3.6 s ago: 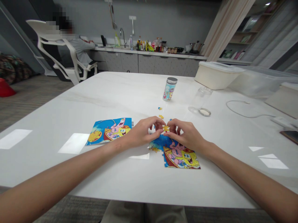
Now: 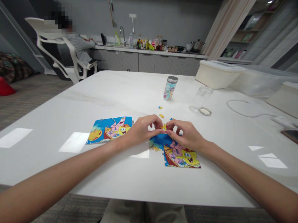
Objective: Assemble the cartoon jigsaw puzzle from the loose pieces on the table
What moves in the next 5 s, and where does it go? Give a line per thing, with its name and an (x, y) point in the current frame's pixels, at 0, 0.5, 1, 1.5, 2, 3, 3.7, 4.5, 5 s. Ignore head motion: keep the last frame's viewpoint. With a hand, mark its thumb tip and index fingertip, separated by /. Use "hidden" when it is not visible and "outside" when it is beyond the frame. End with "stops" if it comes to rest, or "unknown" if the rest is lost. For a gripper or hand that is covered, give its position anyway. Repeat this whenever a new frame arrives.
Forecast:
yellow-orange puzzle piece with dark marking: (164, 127) (168, 122) (180, 115) stops
blue, yellow and red puzzle piece: hidden hidden (177, 122) (177, 122) (177, 121) (170, 126) (169, 127) (162, 134) (162, 138)
left hand: (164, 131)/(161, 129) (158, 132)/(144, 132) (147, 172)/(137, 137) (142, 129)/(141, 137) stops
right hand: (167, 132)/(165, 130) (170, 124)/(170, 125) (182, 115)/(181, 117) (182, 116)/(180, 115) (176, 123)/(174, 123) (173, 127)/(169, 126) (170, 128)/(168, 128) (163, 141)/(160, 132) (162, 138)/(163, 138)

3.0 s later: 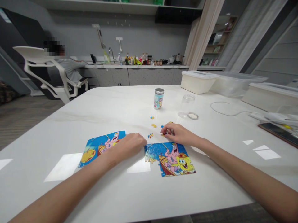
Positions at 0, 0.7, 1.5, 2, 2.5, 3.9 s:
blue, yellow and red puzzle piece: (163, 134) (162, 135) (156, 144) (156, 148) (155, 149) (153, 150)
right hand: (166, 135)/(162, 134) (163, 136)/(161, 136) (157, 151)/(154, 142) (155, 148)/(156, 148) (156, 152)/(153, 149) (155, 153)/(152, 151)

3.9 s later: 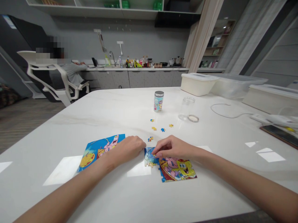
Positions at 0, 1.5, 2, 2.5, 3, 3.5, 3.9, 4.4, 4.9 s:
blue, yellow and red puzzle piece: (154, 155) (157, 157) (157, 166) (157, 168) (150, 145) (146, 142) (144, 140) (145, 139) (145, 138)
plain yellow puzzle piece: (154, 128) (154, 128) (154, 128) (154, 128) (154, 128) (154, 128) (154, 128) (156, 132) (161, 136)
left hand: (137, 147)/(138, 154) (152, 156)/(149, 159) (153, 172)/(146, 176) (153, 173)/(147, 177) (143, 146)/(144, 148) (140, 142)/(137, 148) (142, 142)/(138, 144) (144, 140)/(144, 138) (145, 141)/(145, 138)
right hand: (156, 158)/(153, 156) (157, 159)/(159, 154) (158, 138)/(161, 148) (157, 144)/(162, 156) (158, 137)/(162, 147) (166, 130)/(165, 132) (173, 128)/(170, 127) (162, 141)/(154, 136) (162, 139)/(160, 138)

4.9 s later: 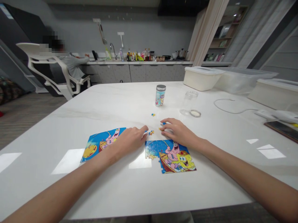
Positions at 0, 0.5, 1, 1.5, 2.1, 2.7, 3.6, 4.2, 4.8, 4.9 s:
plain yellow puzzle piece: (162, 129) (163, 131) (158, 146) (159, 151) (149, 163) stops
left hand: (145, 134)/(146, 132) (145, 135)/(146, 132) (148, 143)/(149, 148) (148, 150)/(152, 152) (143, 165)/(146, 166) (139, 164)/(146, 165) (144, 163)/(144, 161) (144, 165)/(144, 153) (145, 165)/(143, 150) (145, 166)/(143, 151)
right hand: (162, 132)/(160, 132) (164, 132)/(161, 131) (159, 142)/(156, 134) (159, 146)/(156, 138) (158, 148)/(157, 150) (160, 158)/(156, 159) (160, 158)/(156, 158) (159, 144)/(155, 146) (158, 146)/(150, 145) (158, 145)/(150, 144)

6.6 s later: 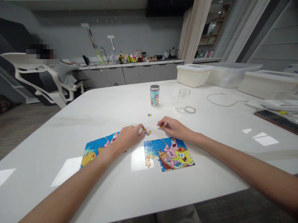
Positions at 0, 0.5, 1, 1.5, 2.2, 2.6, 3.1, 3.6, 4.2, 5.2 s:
multicolored blue and orange puzzle piece: (149, 133) (148, 132) (146, 130) (146, 129) (147, 132) (150, 130) (151, 130) (152, 129) (156, 129) (156, 133)
left hand: (145, 130)/(142, 129) (148, 133)/(144, 131) (148, 132)/(146, 131) (148, 131)/(147, 129) (148, 132)/(146, 130) (147, 133)/(145, 133) (151, 132)/(148, 133) (156, 134)/(151, 137) (152, 130)/(151, 130) (153, 136)/(155, 132)
right hand: (163, 128)/(158, 127) (162, 132)/(155, 133) (160, 134)/(152, 136) (161, 132)/(155, 135) (159, 137)/(149, 137) (160, 134)/(150, 134) (160, 135)/(150, 136) (156, 139)/(150, 139) (159, 131)/(157, 133) (160, 134)/(155, 135)

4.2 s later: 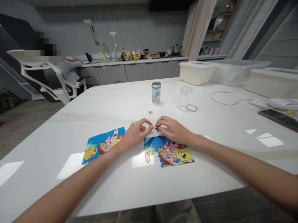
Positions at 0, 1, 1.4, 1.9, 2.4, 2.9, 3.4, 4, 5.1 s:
left hand: (153, 128)/(152, 128) (154, 134)/(156, 130) (154, 133)/(154, 127) (153, 133)/(154, 129) (152, 132)/(154, 130) (152, 132)/(152, 131) (156, 134)/(156, 131) (151, 128)/(152, 128) (148, 131)/(146, 132)

